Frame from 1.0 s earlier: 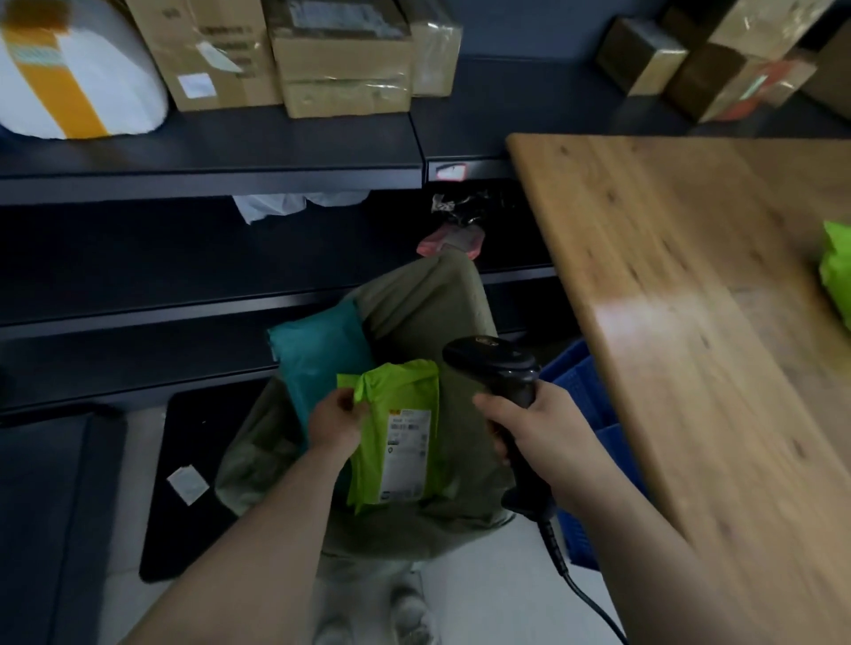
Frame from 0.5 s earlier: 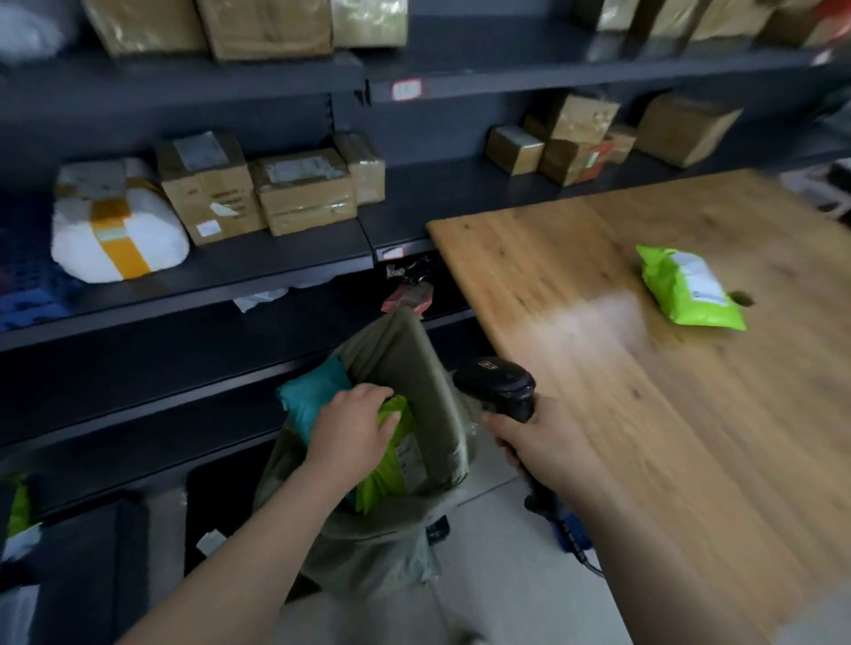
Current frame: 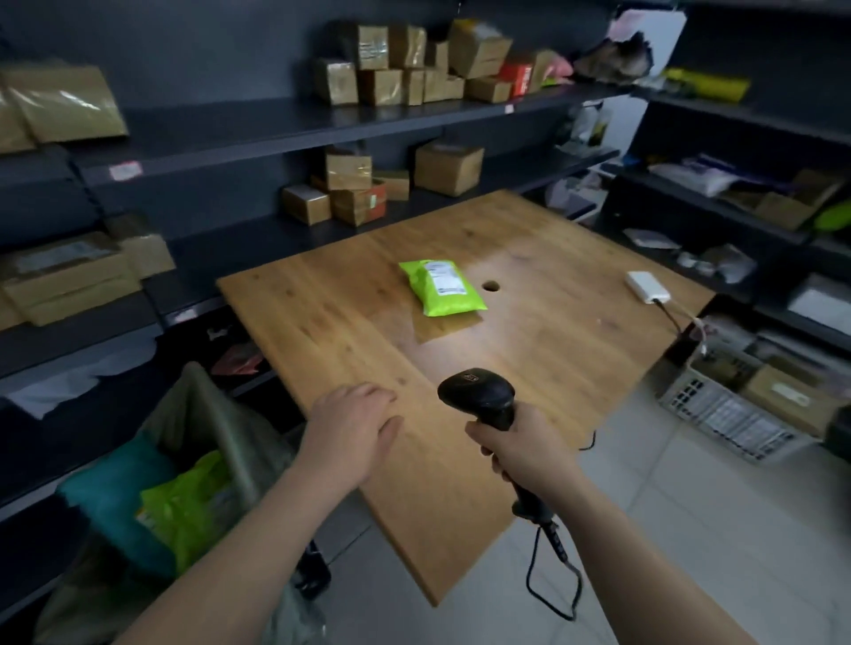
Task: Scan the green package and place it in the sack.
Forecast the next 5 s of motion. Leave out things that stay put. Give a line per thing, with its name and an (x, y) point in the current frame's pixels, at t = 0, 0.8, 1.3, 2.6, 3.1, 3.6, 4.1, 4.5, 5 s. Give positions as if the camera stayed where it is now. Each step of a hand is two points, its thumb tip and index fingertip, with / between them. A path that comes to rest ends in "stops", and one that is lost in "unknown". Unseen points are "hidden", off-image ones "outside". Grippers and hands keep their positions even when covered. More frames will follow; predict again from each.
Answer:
green package with white label: (443, 287) (437, 291) (421, 316) (443, 301) (449, 303) (389, 352) (179, 600) (66, 603) (99, 524)
black barcode scanner: (495, 419) (561, 275) (529, 250) (578, 221) (575, 223) (507, 263) (322, 435) (199, 453) (148, 456)
left hand: (405, 407)/(400, 385) (472, 293)/(456, 283) (449, 287)/(431, 290) (499, 287)/(476, 284) (500, 290)/(481, 283) (432, 330)/(415, 336) (192, 616)/(164, 640) (28, 632)/outside (51, 535)/(42, 544)
right hand: (468, 425)/(477, 431) (549, 279)/(553, 286) (519, 253)/(524, 258) (573, 232)/(580, 233) (568, 232)/(577, 237) (492, 280)/(518, 280) (298, 466)/(341, 470) (171, 475)/(198, 485) (114, 473)/(127, 472)

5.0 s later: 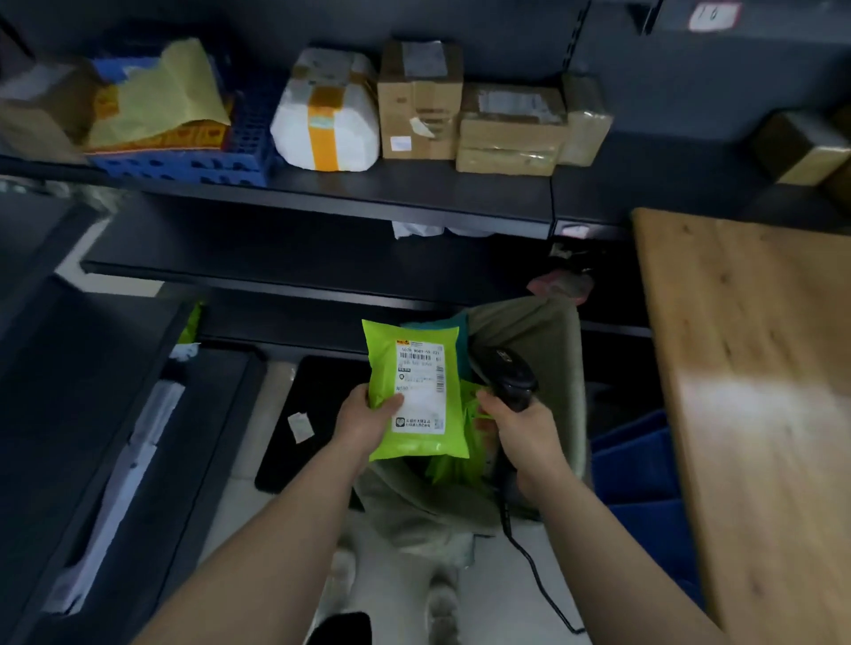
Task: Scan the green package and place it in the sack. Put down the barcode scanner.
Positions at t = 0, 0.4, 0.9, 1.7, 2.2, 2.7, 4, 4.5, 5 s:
green package with white label: (416, 390) (439, 389) (435, 387) (410, 413) (410, 413) (410, 413) hidden hidden hidden
black barcode scanner: (509, 396) (474, 391) (470, 395) (487, 392) (515, 419) (562, 463) outside outside outside
olive green woven sack: (479, 426) (479, 426) (517, 413) (482, 401) (477, 413) (471, 425) (583, 423) stops
left hand: (401, 395)/(388, 389) (425, 383)/(421, 385) (378, 393)/(376, 396) (369, 359)/(371, 361) (374, 394)/(369, 388) (411, 414)/(404, 397) outside outside outside
right hand: (477, 391)/(482, 394) (450, 384)/(453, 388) (450, 385)/(452, 387) (464, 380)/(467, 383) (486, 403)/(491, 404) (528, 447)/(533, 445) unknown

